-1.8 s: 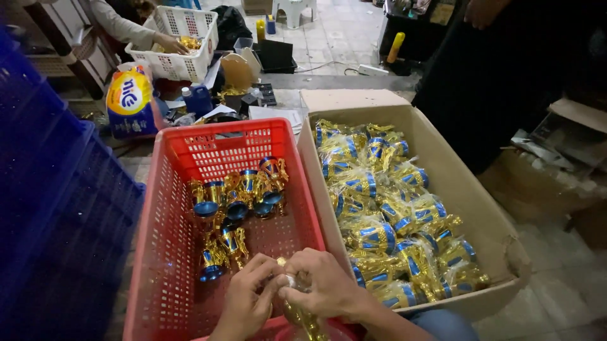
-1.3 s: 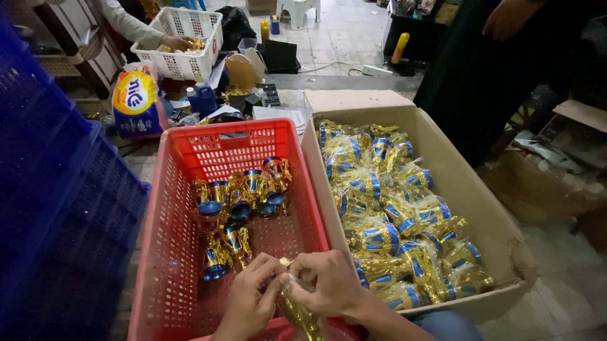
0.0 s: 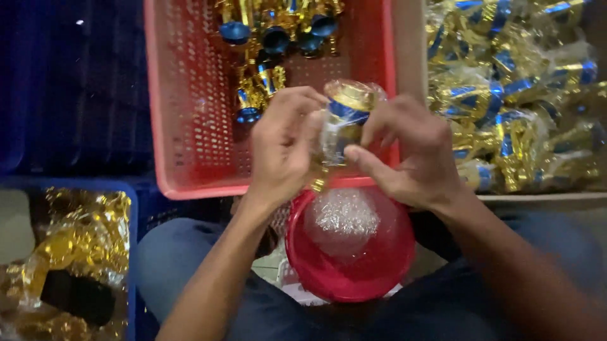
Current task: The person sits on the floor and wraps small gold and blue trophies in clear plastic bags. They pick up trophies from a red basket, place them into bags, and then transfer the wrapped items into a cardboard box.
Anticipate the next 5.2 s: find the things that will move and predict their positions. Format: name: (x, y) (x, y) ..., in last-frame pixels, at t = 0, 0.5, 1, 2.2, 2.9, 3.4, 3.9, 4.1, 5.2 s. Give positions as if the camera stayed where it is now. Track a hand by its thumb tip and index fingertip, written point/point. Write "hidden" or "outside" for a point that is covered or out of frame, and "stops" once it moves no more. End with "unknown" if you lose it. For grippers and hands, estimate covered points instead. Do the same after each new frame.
bagged gold and blue trophy: (343, 128) (366, 131) (476, 54) outside (597, 57) (587, 74) stops
clear plastic bag: hidden hidden hidden hidden hidden hidden hidden (339, 227) (360, 237)
left hand: (316, 111)/(323, 112) (284, 119)/(280, 97) unknown
right hand: (350, 146)/(366, 140) (378, 145)/(368, 99) (527, 90)/(502, 26) outside outside unknown

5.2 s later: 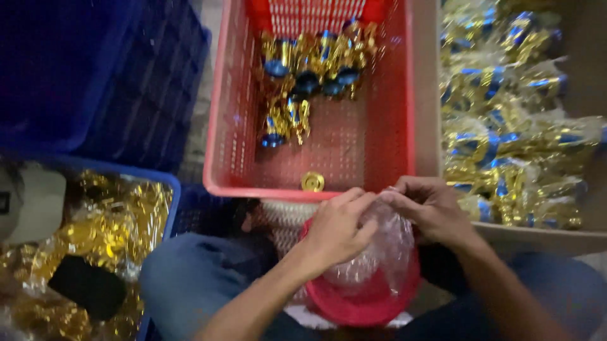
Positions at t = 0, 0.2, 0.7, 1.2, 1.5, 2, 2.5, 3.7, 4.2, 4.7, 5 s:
clear plastic bag: (381, 237) (376, 218) (407, 179) (391, 128) (387, 139) (392, 148) (402, 193) (396, 169) (383, 143) (384, 145) (379, 152)
left hand: (378, 226)/(379, 203) (373, 188)/(381, 189) (347, 139)/(351, 135) (414, 205)/(395, 184) (350, 174)/(361, 166) (370, 186)/(369, 194) (356, 143)/(337, 136) (333, 135)/(340, 145) (315, 123)/(324, 138) (316, 130)/(326, 145) (314, 133)/(325, 152)
right hand: (386, 194)/(391, 205) (408, 195)/(418, 178) (448, 174)/(455, 204) (400, 180)/(388, 186) (416, 168)/(407, 168) (404, 175)/(431, 146) (410, 180)/(409, 169) (406, 181)/(400, 159) (447, 166)/(435, 158) (420, 189)/(422, 170) (419, 187)/(425, 184)

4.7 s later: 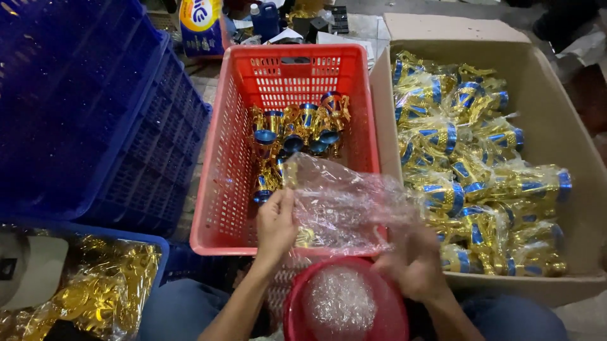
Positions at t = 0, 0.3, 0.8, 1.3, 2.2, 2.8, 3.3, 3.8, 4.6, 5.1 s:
gold and blue trophy: (286, 170) (286, 170) (286, 170) (286, 170) (286, 170) (286, 173) (302, 168) (363, 132) (348, 175) (348, 184)
clear plastic bag: (346, 204) (342, 210) (333, 207) (349, 197) hidden hidden (313, 198) (262, 165) (321, 148) (312, 159)
left hand: (288, 192)/(298, 205) (288, 194)/(298, 211) (270, 185)/(280, 189) (346, 242)/(345, 232) unknown
right hand: (379, 244)/(379, 226) (375, 242)/(383, 239) (395, 215)/(394, 238) (360, 226)/(351, 234) (289, 191)/(294, 179) (281, 185)/(291, 164) (299, 184)/(309, 156) (351, 157)/(382, 118) (363, 200)/(361, 163) (374, 189)/(386, 169)

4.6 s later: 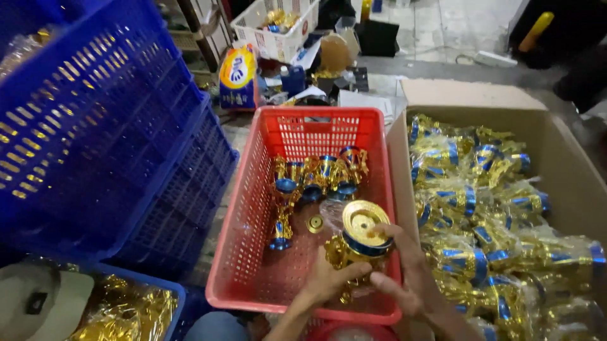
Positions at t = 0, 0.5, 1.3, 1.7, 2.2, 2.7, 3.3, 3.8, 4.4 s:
gold and blue trophy: (358, 244) (359, 254) (359, 262) (362, 265) (358, 268) (365, 264) (401, 235) (378, 248) (360, 248)
clear plastic bag: (334, 214) (325, 224) (332, 224) (334, 225) (331, 229) (340, 226) (333, 245) (345, 270) (320, 252)
left hand: (371, 268)/(365, 245) (374, 276)/(359, 242) (375, 288)/(362, 247) (375, 294)/(365, 252) (364, 277)/(367, 265) (342, 250)/(341, 272) (327, 248)/(326, 226) (328, 237)/(331, 246) (334, 243)/(334, 252)
right hand: (373, 272)/(372, 233) (385, 260)/(396, 243) (381, 278)/(385, 259) (381, 281)/(383, 244) (372, 284)/(366, 234) (366, 278)/(386, 218) (391, 261)/(443, 224) (359, 271)/(411, 239) (341, 270)/(370, 229)

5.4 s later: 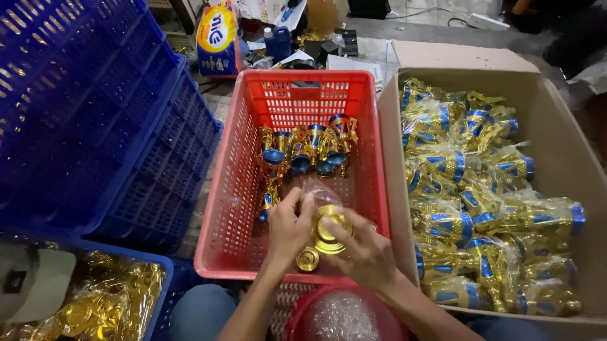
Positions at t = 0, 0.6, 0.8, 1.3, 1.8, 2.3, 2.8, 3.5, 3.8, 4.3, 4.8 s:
gold and blue trophy: (330, 230) (354, 206) (360, 192) (382, 184) (380, 181) (343, 199) (340, 203) (329, 238) (328, 236) (338, 231) (358, 252)
clear plastic bag: (322, 204) (361, 204) (363, 202) (389, 192) (386, 204) (362, 208) (361, 207) (347, 223) (346, 225) (344, 229) (354, 240)
left hand: (311, 197)/(315, 210) (386, 249)/(382, 253) (408, 268)/(396, 276) (400, 262)/(364, 236) (393, 273)/(383, 281) (389, 240)/(355, 245) (365, 227)/(369, 235) (336, 206)/(322, 217) (330, 215)/(317, 224) (295, 228)/(285, 222) (292, 235)/(283, 246)
right hand: (317, 250)/(327, 221) (347, 215)/(365, 198) (363, 205)/(392, 185) (395, 191)/(427, 179) (376, 187)/(411, 171) (364, 199)/(377, 173) (355, 205)/(350, 205) (356, 213)/(378, 182) (373, 206)/(382, 213) (402, 222)/(403, 231) (427, 203)/(396, 198)

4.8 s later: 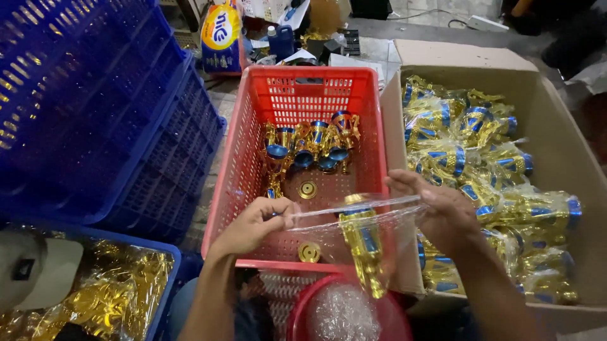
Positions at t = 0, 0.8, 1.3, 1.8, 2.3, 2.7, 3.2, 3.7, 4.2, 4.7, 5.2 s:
gold and blue trophy: (362, 239) (357, 260) (359, 269) (347, 248) (329, 288) (336, 295) (353, 259) (357, 255) (356, 259) (352, 244) (346, 249)
clear plastic bag: (358, 227) (357, 254) (359, 262) (347, 242) (331, 288) (338, 295) (353, 252) (358, 247) (356, 251) (352, 237) (346, 242)
left hand: (299, 222)/(290, 232) (374, 241)/(373, 226) (363, 219)/(369, 217) (332, 213)/(348, 186) (357, 223)/(365, 193) (365, 241)/(384, 210) (349, 231)/(346, 237) (353, 235)/(352, 241) (350, 237)/(352, 240) (348, 222)/(343, 240) (343, 228)/(334, 233)
right hand: (428, 193)/(398, 189) (370, 209)/(375, 239) (354, 235)/(380, 227) (355, 228)/(339, 211) (329, 267)/(319, 256) (339, 265)/(324, 264) (345, 250)/(350, 262) (353, 228)/(357, 234) (349, 233)/(352, 232) (352, 228)/(346, 215) (346, 230)/(343, 226)

